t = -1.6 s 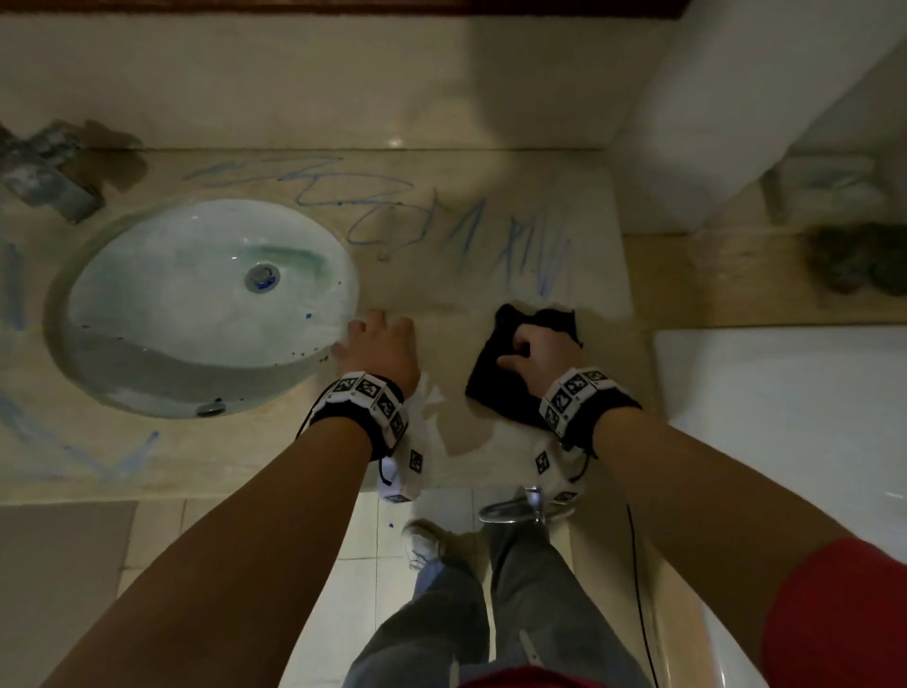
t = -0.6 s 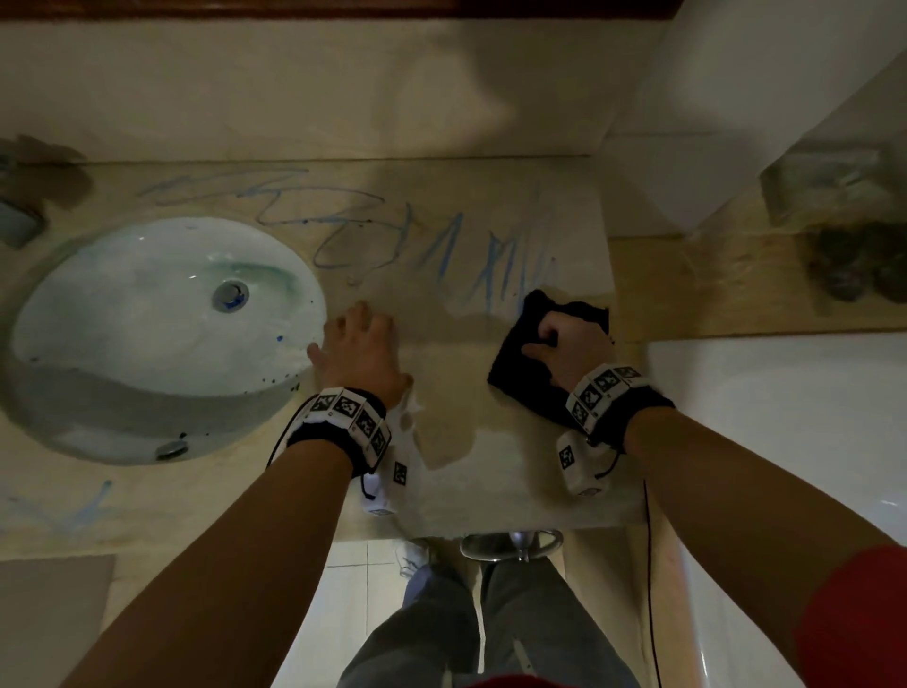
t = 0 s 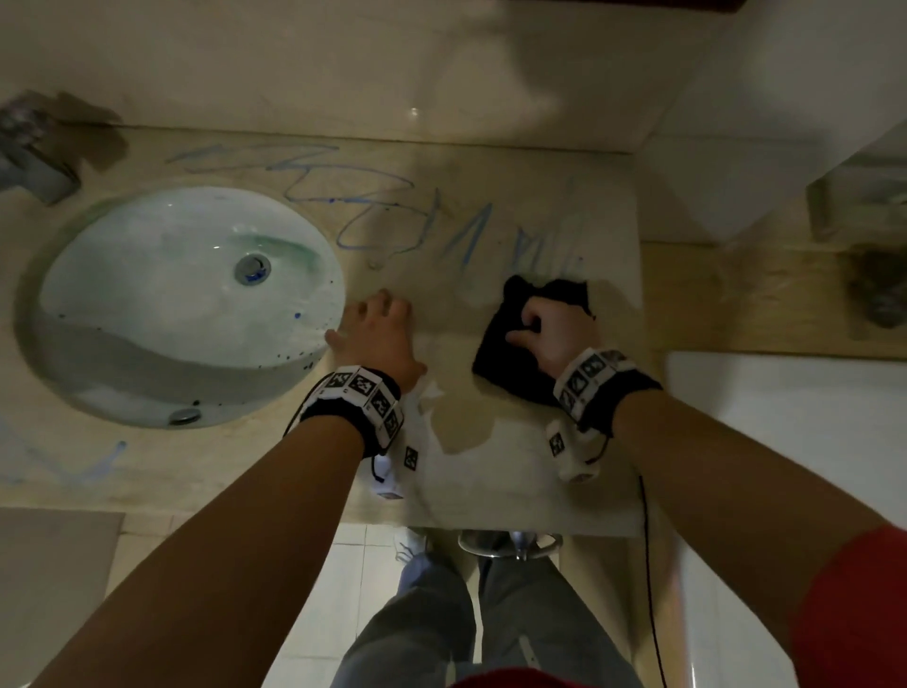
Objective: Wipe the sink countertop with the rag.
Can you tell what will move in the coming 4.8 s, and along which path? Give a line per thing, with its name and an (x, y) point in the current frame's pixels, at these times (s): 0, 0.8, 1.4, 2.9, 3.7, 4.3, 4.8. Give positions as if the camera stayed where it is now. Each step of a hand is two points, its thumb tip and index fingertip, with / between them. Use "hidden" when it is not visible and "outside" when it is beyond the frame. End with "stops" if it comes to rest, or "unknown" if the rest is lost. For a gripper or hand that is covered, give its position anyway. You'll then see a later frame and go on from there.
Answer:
black rag: (531, 338) (474, 274) (490, 279) (595, 294) (552, 272) (557, 284) (544, 224)
left hand: (427, 367)/(408, 310) (422, 365)/(404, 307) (421, 365)/(403, 307) (473, 329)/(456, 296) stops
right hand: (508, 332)/(527, 331) (447, 268)/(465, 261) (463, 270)/(483, 267) (571, 281)/(589, 280) (523, 268)/(541, 262) (530, 282)/(548, 277) (519, 215)/(533, 211)

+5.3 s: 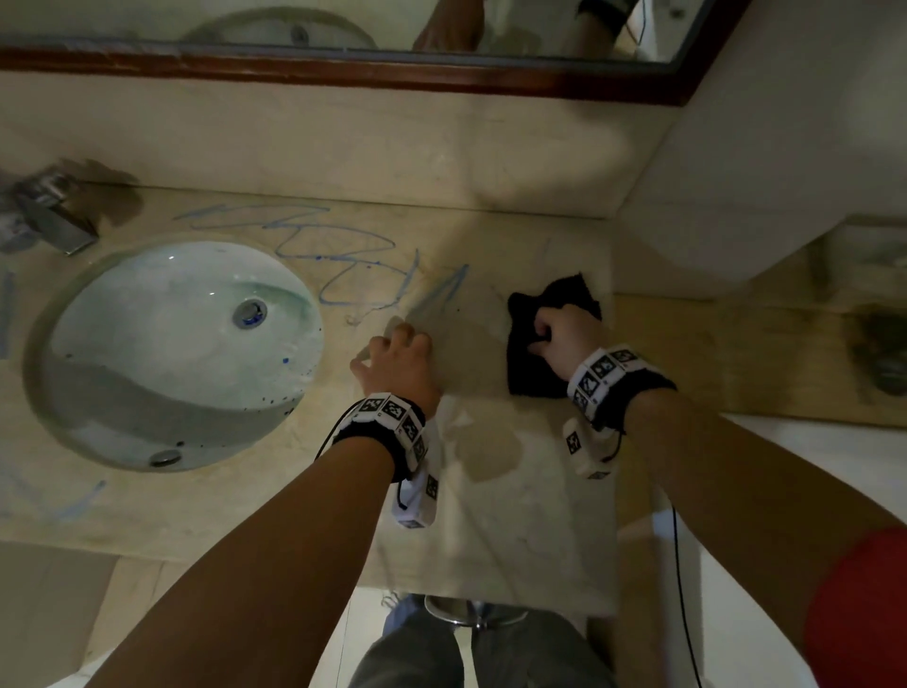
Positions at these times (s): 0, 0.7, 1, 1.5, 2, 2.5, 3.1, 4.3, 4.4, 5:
black rag: (553, 338) (543, 357) (550, 305) (541, 262) (540, 259) (539, 290) (524, 336) (452, 319) (446, 330) (439, 333)
left hand: (438, 390)/(427, 349) (417, 380)/(404, 344) (422, 380)/(402, 337) (424, 381)/(401, 333) (425, 382)/(400, 334) (424, 381)/(401, 333) (346, 366)/(347, 334) stops
right hand: (530, 344)/(541, 338) (517, 385)/(524, 345) (524, 334)/(531, 298) (521, 297)/(523, 262) (517, 287)/(519, 252) (514, 319)/(520, 283) (489, 356)/(507, 312) (427, 345)/(434, 306) (422, 359)/(426, 320) (414, 364)/(417, 323)

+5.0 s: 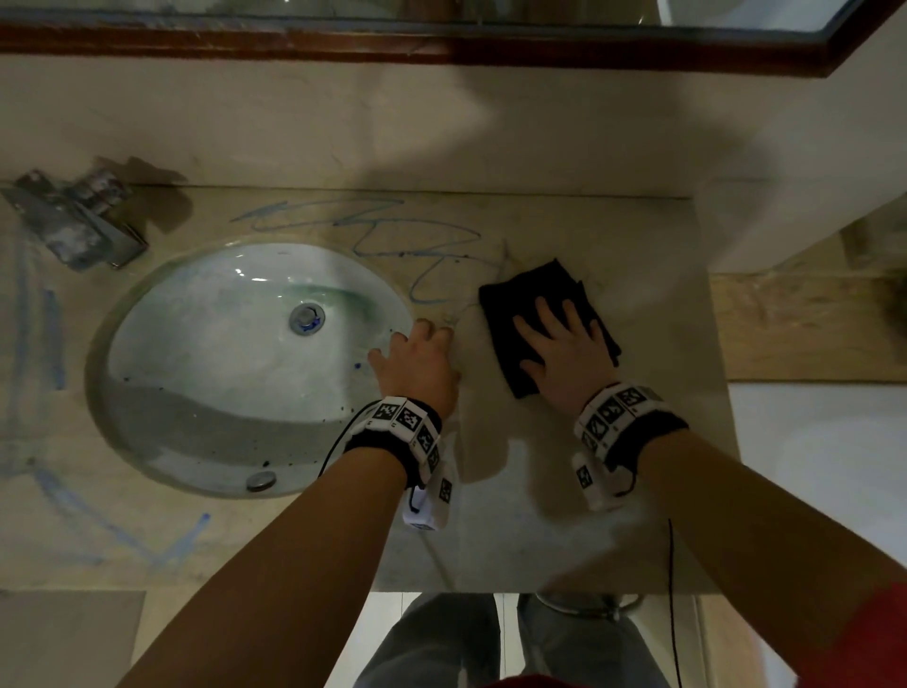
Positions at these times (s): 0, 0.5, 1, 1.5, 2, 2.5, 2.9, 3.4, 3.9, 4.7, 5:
black rag: (546, 326) (520, 260) (495, 314) (430, 316) (520, 319) (488, 288) (496, 285) (518, 260) (443, 247) (478, 288) (448, 269)
left hand: (458, 367)/(449, 330) (456, 367)/(448, 330) (439, 379)/(427, 353) (410, 398)/(401, 383) (441, 379)/(429, 358) (431, 381)/(429, 358) (428, 380)/(431, 354) (427, 378)/(431, 349) (411, 368)/(430, 355) (422, 368)/(421, 342) (424, 368)/(419, 343)
right hand: (522, 359)/(518, 317) (492, 287)/(493, 247) (480, 347)/(467, 304) (435, 353)/(395, 324) (504, 345)/(497, 308) (470, 319)/(460, 282) (476, 316)/(468, 277) (491, 285)/(494, 249) (432, 267)/(416, 238) (460, 314)/(447, 284) (429, 301)/(414, 271)

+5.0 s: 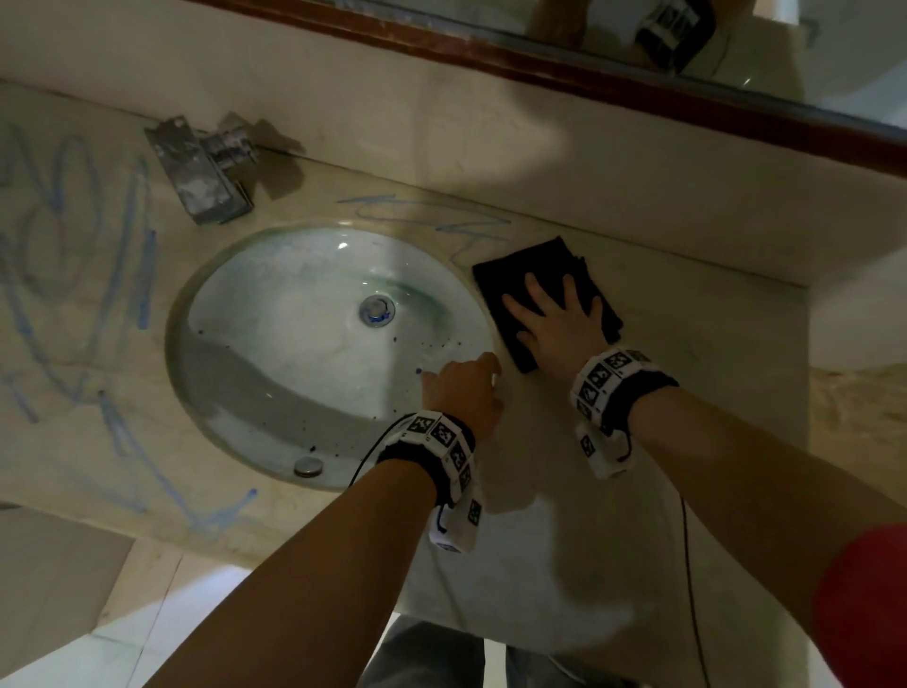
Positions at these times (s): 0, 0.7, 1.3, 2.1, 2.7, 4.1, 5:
black rag: (543, 302) (575, 338) (756, 400) (707, 357) (566, 343) (525, 294) (511, 283)
left hand: (497, 396)/(495, 369) (494, 392)/(496, 372) (495, 399)/(494, 381) (494, 400)/(494, 381) (476, 383)/(471, 371) (380, 282)/(402, 227) (383, 274)/(404, 225)
right hand: (516, 329)/(506, 294) (545, 366)/(540, 325) (705, 407)/(723, 372) (665, 376)/(672, 336) (522, 363)/(532, 320) (479, 307)/(486, 267) (468, 294)/(476, 259)

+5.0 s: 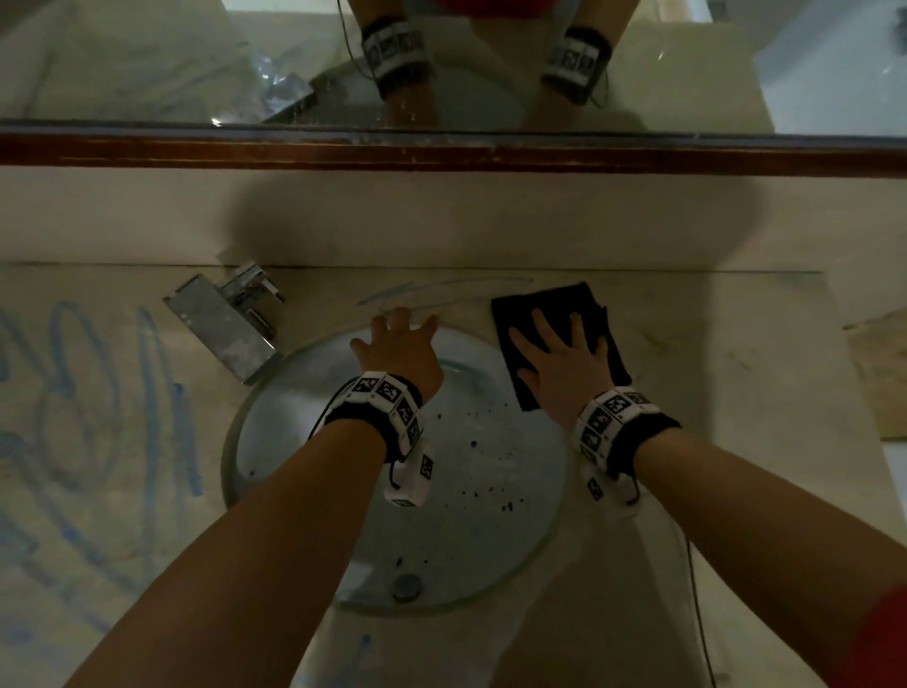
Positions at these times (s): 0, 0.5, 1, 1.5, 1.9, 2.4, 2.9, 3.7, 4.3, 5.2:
black rag: (557, 345) (603, 316) (491, 312) (585, 317) (515, 311) (527, 328) (505, 321) (393, 306) (469, 315) (359, 304)
left hand: (428, 368)/(433, 312) (426, 368)/(432, 313) (428, 363)/(430, 316) (425, 369)/(432, 314) (424, 381)/(433, 315) (404, 391)/(390, 342) (234, 418)/(232, 383) (217, 419)/(231, 393) (219, 415)/(229, 385) (217, 413)/(226, 380)
right hand: (517, 366)/(512, 327) (558, 326)/(565, 292) (449, 329)/(447, 292) (544, 332)/(543, 297) (475, 328)/(467, 289) (496, 359)/(482, 314) (464, 348)/(458, 306) (369, 349)/(346, 298) (438, 352)/(423, 302) (336, 342)/(312, 301)

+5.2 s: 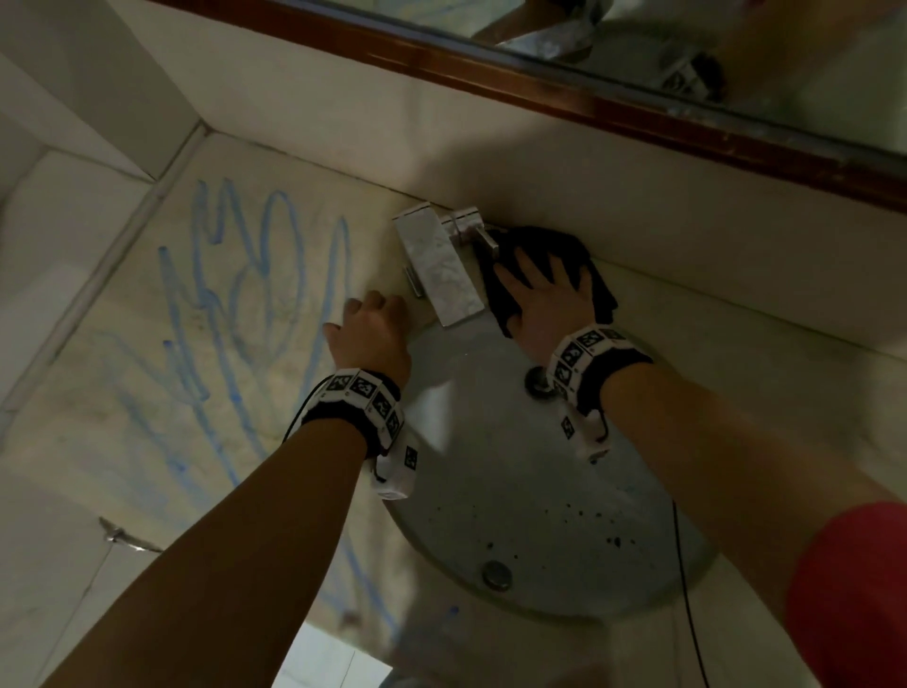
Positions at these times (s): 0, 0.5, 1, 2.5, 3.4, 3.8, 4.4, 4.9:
black rag: (544, 282) (631, 306) (525, 270) (561, 290) (788, 422) (896, 485) (832, 426) (898, 429)
left hand: (383, 340)/(397, 312) (385, 341)/(396, 314) (385, 349)/(396, 313) (389, 348)/(396, 312) (602, 419)/(598, 385) (748, 441)/(750, 391) (745, 442)/(754, 382) (780, 472)/(783, 397)
right hand: (507, 312)/(497, 263) (580, 331)/(585, 279) (471, 309)/(465, 256) (525, 336)/(513, 272) (729, 427)/(738, 381) (841, 484)/(852, 436) (773, 430)/(783, 373) (840, 438)/(841, 383)

